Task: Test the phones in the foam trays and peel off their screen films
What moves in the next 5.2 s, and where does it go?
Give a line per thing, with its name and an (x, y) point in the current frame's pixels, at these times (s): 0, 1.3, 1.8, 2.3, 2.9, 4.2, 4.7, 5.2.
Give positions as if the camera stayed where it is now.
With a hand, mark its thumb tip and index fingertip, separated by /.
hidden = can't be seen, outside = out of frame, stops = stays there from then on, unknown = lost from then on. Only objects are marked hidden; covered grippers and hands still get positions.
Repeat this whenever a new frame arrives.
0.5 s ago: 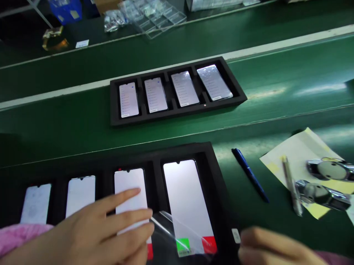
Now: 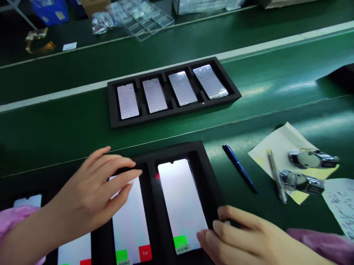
clear screen film with barcode label: (181, 205) (171, 149) (167, 171) (160, 213) stops
clear screen film with barcode label: (131, 219) (131, 219) (131, 219) (131, 219) (118, 170) (135, 193) (142, 203) (142, 203)
plain clear plastic film: hidden (115, 218) (101, 238) (85, 261) hidden hidden outside (67, 220)
left hand: (122, 183)/(136, 177) (93, 246)/(94, 232) unknown

